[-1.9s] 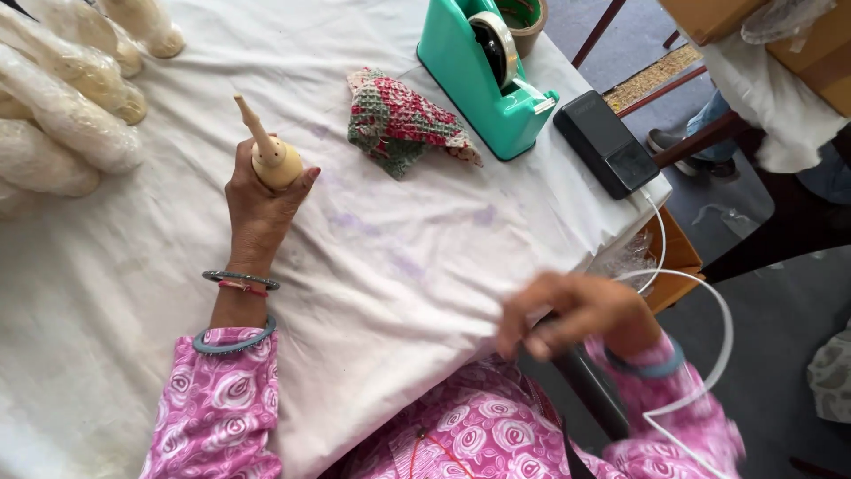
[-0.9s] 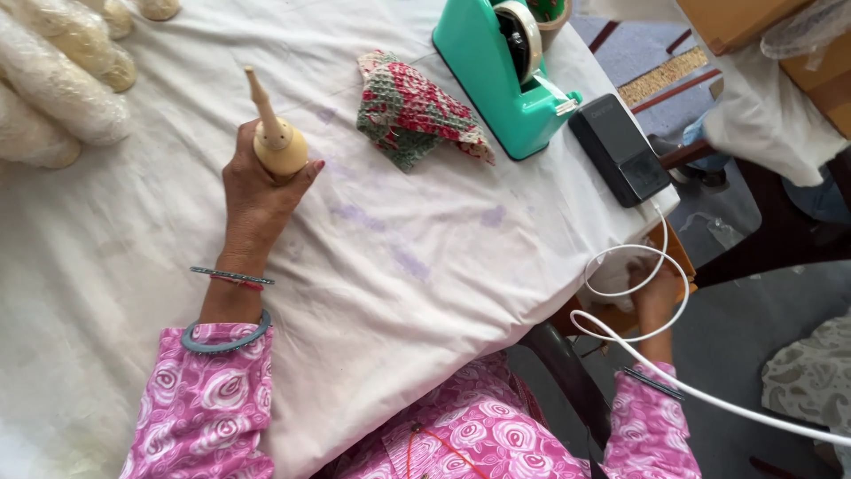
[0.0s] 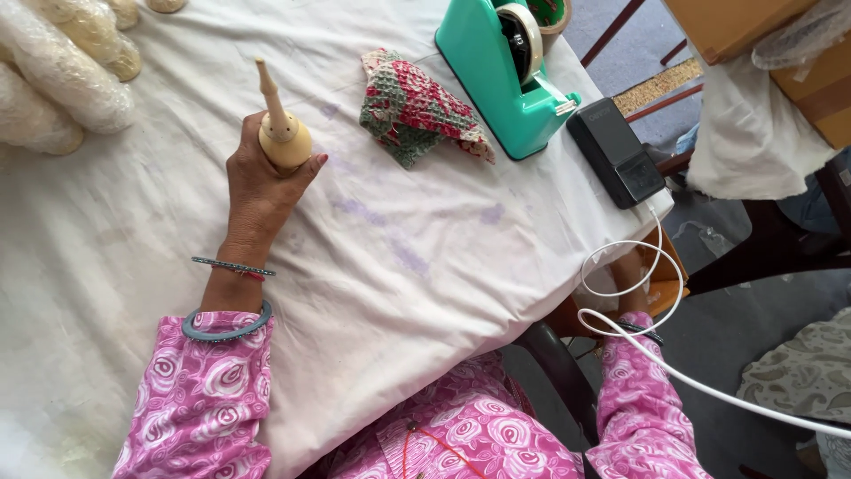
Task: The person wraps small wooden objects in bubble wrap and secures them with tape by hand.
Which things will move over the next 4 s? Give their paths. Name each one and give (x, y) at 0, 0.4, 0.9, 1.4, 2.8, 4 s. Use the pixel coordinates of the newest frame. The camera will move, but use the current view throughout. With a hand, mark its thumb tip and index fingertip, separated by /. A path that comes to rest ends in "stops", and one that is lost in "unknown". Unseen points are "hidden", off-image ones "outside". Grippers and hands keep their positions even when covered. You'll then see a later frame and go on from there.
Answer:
clear bubble wrap sheet: hidden (710, 251) (516, 382) (443, 250) (332, 250) (234, 211)
left hand: (328, 156)/(279, 116) (327, 157)/(277, 116) (321, 155)/(275, 110) (288, 188)/(237, 132) (288, 218)/(303, 210) (178, 187)/(199, 169)
right hand: (637, 235)/(645, 219) (719, 253)/(726, 253) (508, 431)/(515, 419) (442, 181)/(447, 182) (576, 252)/(580, 242) (239, 167)/(243, 145)

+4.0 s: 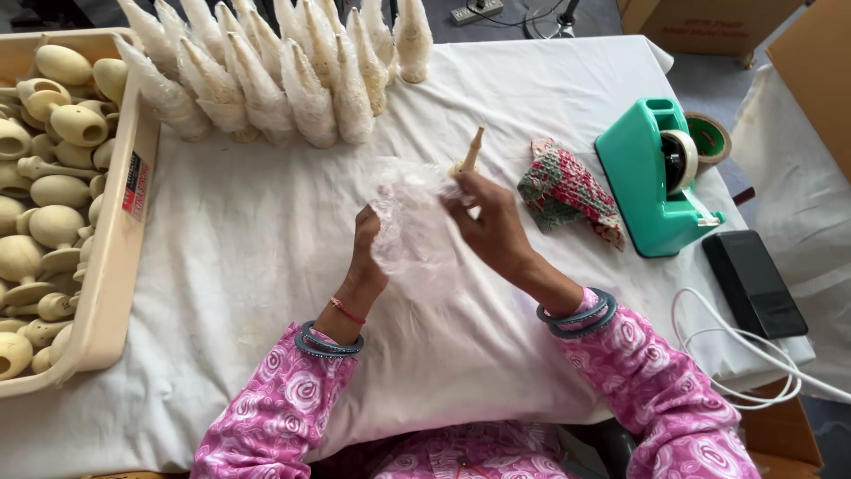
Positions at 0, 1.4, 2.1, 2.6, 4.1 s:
clear bubble wrap sheet: (415, 226) (413, 255) (418, 267) (426, 291) (424, 248)
left hand: (383, 199)/(397, 192) (372, 201)/(372, 213) (305, 193)/(298, 172) (463, 245)/(467, 234) (417, 181)/(410, 180)
right hand: (443, 196)/(450, 183) (441, 237)/(458, 236) (478, 215)/(491, 231) (477, 230)/(468, 224) (472, 276)/(464, 246)

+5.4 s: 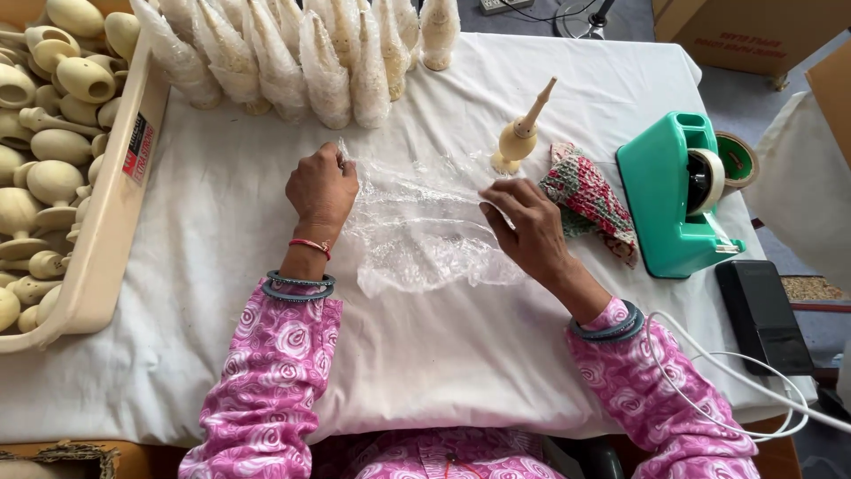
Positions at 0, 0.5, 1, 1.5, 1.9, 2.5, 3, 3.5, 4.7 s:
turned wooden bulb-shaped holder with long spout: (517, 138) (517, 138) (517, 138) (517, 138) (517, 138) (511, 173) (464, 202) (457, 208) (467, 206)
clear bubble wrap sheet: (428, 224) (424, 229) (450, 237) (441, 232) (428, 237) (428, 237) (428, 237) (428, 237) (461, 247)
left hand: (352, 163)/(338, 165) (465, 206)/(465, 196) (467, 220)/(451, 160) (469, 211)/(444, 153) (473, 210)/(446, 152) (470, 210)/(444, 152) (385, 144)/(397, 136) (481, 218)/(479, 174) (468, 228)/(487, 216)
right hand: (477, 216)/(478, 192) (455, 266)/(451, 201) (552, 281)/(544, 237) (497, 331)/(473, 285) (534, 154)/(557, 113) (507, 189)/(511, 166) (463, 218)/(460, 180) (473, 233)/(464, 192) (558, 189)/(553, 185)

